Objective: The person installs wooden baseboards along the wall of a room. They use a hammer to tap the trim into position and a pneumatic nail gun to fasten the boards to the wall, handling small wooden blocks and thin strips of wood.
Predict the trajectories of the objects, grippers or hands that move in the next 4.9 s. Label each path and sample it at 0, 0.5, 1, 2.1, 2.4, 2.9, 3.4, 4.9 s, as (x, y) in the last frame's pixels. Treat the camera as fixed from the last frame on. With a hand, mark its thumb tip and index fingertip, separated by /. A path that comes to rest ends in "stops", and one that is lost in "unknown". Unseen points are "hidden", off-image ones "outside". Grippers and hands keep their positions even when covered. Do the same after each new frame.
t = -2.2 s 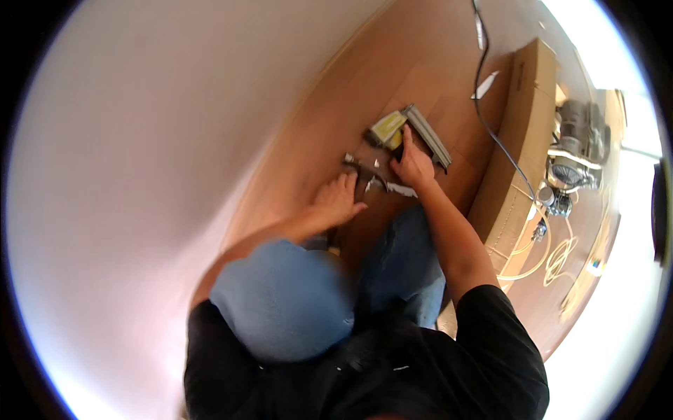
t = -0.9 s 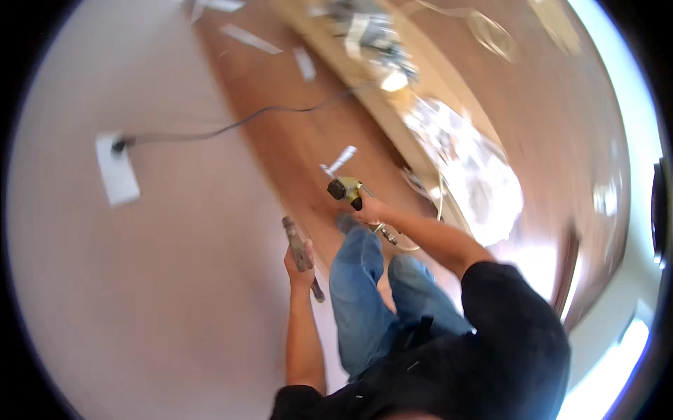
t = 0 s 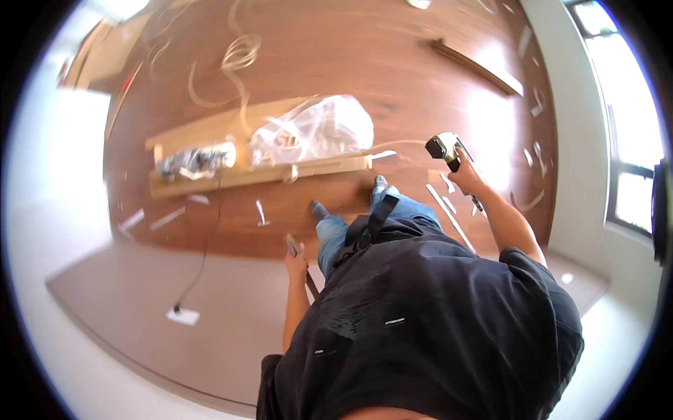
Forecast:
claw hammer: (300, 264) (321, 223) (382, 125) (538, 77) (562, 93) (575, 96) (590, 87) (582, 91)
yellow pneumatic nail gun: (448, 153) (567, 211) (630, 277) (540, 200) (584, 170) (577, 168) (593, 142) (567, 109)
thin beige air hose: (385, 146) (507, 198) (575, 126) (560, 214) (595, 154) hidden hidden (573, 89)
left hand: (303, 243)/(304, 251) (337, 217)/(327, 220) (385, 128)/(373, 129) (535, 83)/(530, 82) (557, 97)/(554, 95) (572, 97)/(568, 95) (588, 87)/(584, 86) (579, 89)/(579, 89)
right hand: (456, 171)/(459, 143) (559, 208)/(562, 209) (630, 259)/(634, 264) (538, 195)/(535, 198) (582, 169)/(582, 177) (574, 164)/(572, 166) (592, 139)/(589, 143) (564, 102)/(564, 107)

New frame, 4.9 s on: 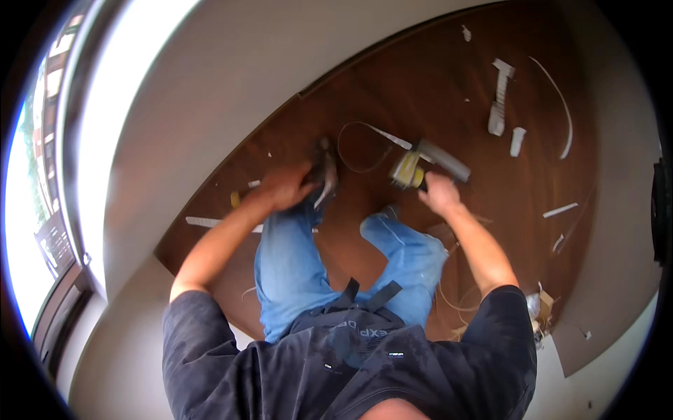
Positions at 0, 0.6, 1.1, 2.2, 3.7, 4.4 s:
claw hammer: (310, 178) (316, 127) stops
yellow pneumatic nail gun: (423, 168) (426, 98) stops
thin beige air hose: (444, 289) (493, 147) (497, 155) (498, 180) stops
long thin wooden baseboard strip: (405, 34) (405, 34) (405, 34) (359, 61) (406, 50) (408, 40)
left hand: (316, 187)/(307, 176) (324, 129)/(320, 122) (326, 134)/(323, 124) (294, 110)/(296, 109) (311, 109)/(312, 109) (312, 108)/(309, 103)
right hand: (422, 196)/(429, 183) (426, 114)/(433, 106) (422, 112)/(427, 103) (319, 93)/(316, 87) (331, 97)/(328, 93) (327, 96)/(327, 95)

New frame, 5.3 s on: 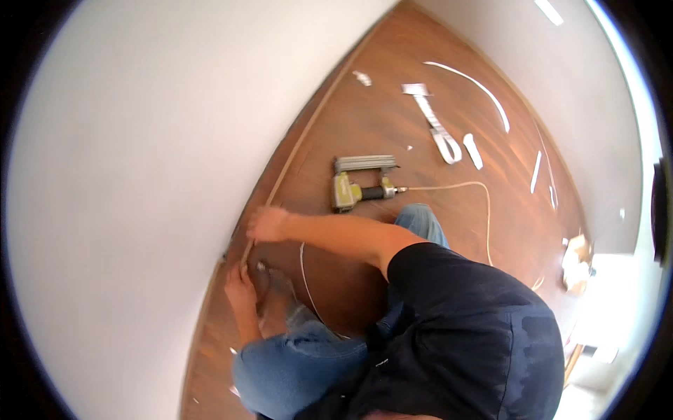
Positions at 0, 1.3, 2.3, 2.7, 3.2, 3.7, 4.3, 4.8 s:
long thin wooden baseboard strip: (302, 136) (300, 134) (296, 131) (303, 124) (299, 127) (313, 106) stops
left hand: (246, 266)/(241, 260) (235, 240)/(249, 239) (229, 241)/(248, 243) (229, 242)/(249, 244) (230, 242)/(245, 244) (224, 246)/(237, 249) (210, 286)/(210, 270) unknown
right hand: (260, 242)/(260, 235) (262, 203)/(259, 189) (265, 198)/(258, 193) (284, 151)/(286, 152) (280, 184)/(285, 189) (365, 235)/(365, 229) (407, 223)/(409, 215) (410, 219)/(411, 209)

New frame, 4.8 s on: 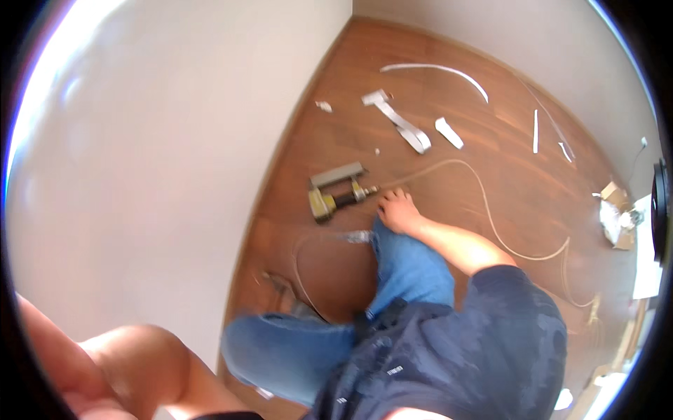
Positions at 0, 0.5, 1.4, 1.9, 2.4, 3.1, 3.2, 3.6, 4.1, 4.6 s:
right hand: (384, 213)/(386, 204) (297, 166)/(298, 162) unknown

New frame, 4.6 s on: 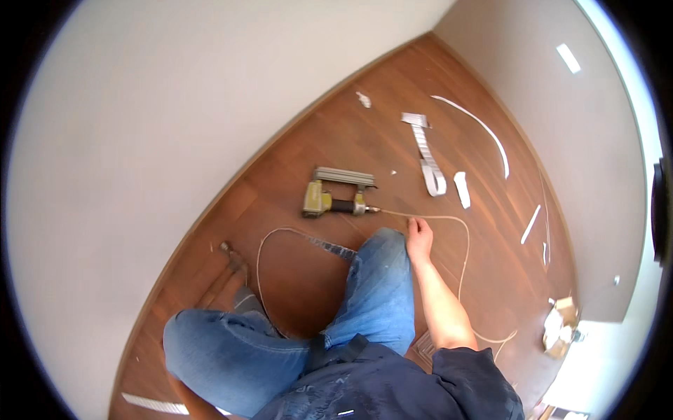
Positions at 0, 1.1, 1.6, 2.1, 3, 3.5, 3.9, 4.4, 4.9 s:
left hand: (172, 339)/(169, 334) (205, 248)/(213, 249) (296, 318)/(300, 320) outside outside unknown
right hand: (407, 225)/(406, 224) (407, 269)/(424, 267) (383, 307)/(383, 297) unknown

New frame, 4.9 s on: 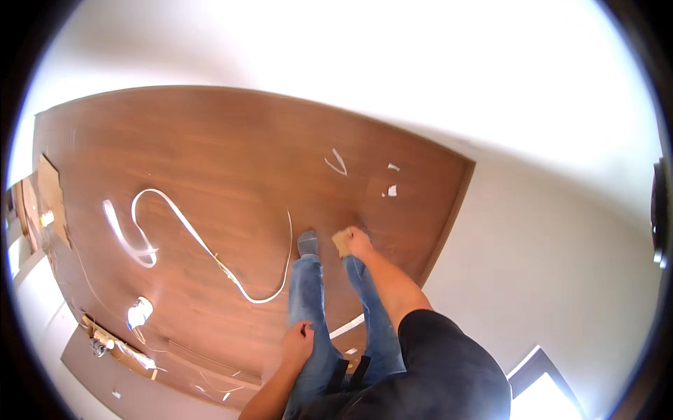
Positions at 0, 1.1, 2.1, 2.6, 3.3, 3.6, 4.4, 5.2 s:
small tan square piece: (343, 243) (439, 179) (205, 200) (125, 213) hidden hidden (186, 364) (235, 410)
left hand: (308, 327)/(309, 323) (274, 352)/(271, 345) outside unknown
right hand: (347, 236)/(349, 231) (441, 183)/(430, 159) (303, 186)/(293, 164) (130, 229)/(131, 230) (164, 409)/(166, 407) outside/(195, 418) (193, 375)/(189, 371) (231, 415)/(231, 415)

